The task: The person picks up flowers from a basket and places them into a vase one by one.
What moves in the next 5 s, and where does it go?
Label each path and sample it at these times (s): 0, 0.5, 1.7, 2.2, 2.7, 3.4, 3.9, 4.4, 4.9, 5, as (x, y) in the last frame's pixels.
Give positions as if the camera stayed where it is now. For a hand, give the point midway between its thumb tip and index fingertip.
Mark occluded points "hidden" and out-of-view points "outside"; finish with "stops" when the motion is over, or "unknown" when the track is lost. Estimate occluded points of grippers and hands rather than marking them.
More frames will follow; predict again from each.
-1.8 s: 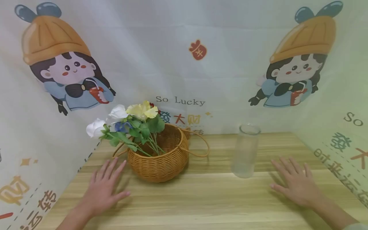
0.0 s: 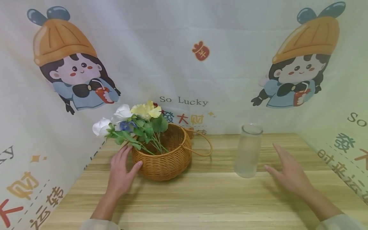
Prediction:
wicker basket: (162, 157) (162, 157) (163, 157) (163, 158) (166, 158) (169, 159) (172, 160) (175, 161) (177, 161) (178, 161)
left hand: (136, 150) (136, 149) (138, 149) (140, 151) (143, 153) (145, 154) (148, 155) (151, 155) stops
right hand: (259, 150) (251, 145) (245, 142) stops

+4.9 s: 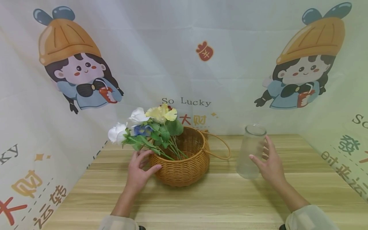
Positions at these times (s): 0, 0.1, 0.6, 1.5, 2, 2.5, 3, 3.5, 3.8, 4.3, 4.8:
left hand: (155, 155) (156, 155) (158, 155) (160, 156) (164, 161) (174, 160) (172, 159) stops
right hand: (249, 143) (249, 143) (248, 143) (248, 143) (248, 143) (248, 143) (248, 143) (248, 144) (253, 145) (229, 146) (208, 135)

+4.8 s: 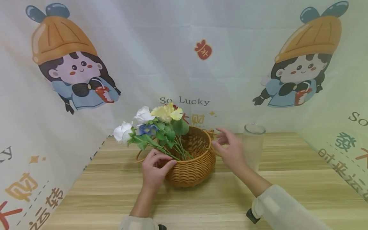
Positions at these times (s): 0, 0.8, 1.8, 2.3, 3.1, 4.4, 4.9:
red flower with broad leaves: (182, 126) (182, 126) (182, 126) (181, 126) (182, 117) (180, 108) (188, 100)
right hand: (207, 134) (185, 126) (176, 134) (174, 140) (174, 136) (174, 132) (180, 125)

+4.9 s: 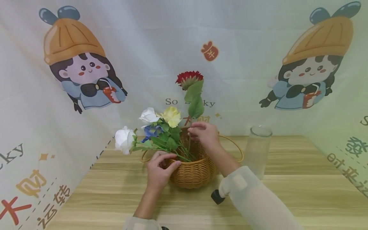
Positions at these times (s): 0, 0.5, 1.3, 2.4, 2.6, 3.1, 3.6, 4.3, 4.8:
red flower with broad leaves: (194, 101) (207, 91) (233, 72) (280, 59) (284, 59) (281, 70) (272, 87) (263, 102) (253, 119)
right hand: (185, 126) (195, 116) (217, 102) (257, 89) (261, 89) (261, 97) (257, 109) (252, 118) (253, 119)

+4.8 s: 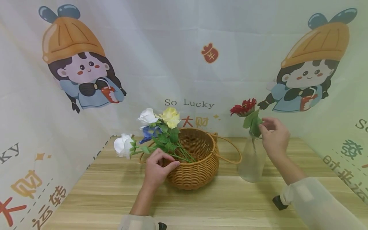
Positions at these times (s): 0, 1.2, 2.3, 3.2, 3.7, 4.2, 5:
white rose: (147, 150) (147, 150) (147, 150) (147, 150) (147, 150) (148, 150) (163, 127)
right hand: (252, 121) (223, 128) (188, 139) (175, 150) (175, 154) (175, 153) (178, 141)

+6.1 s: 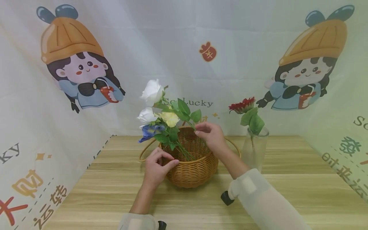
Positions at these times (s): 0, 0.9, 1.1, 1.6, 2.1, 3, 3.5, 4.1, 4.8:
white rose: (178, 113) (201, 101) (210, 96) (238, 81) (252, 74) (282, 68) (278, 86) (273, 97) (265, 115)
right hand: (190, 129) (201, 124) (206, 120) (220, 111) (237, 103) (264, 92) (261, 106) (258, 119) (256, 121)

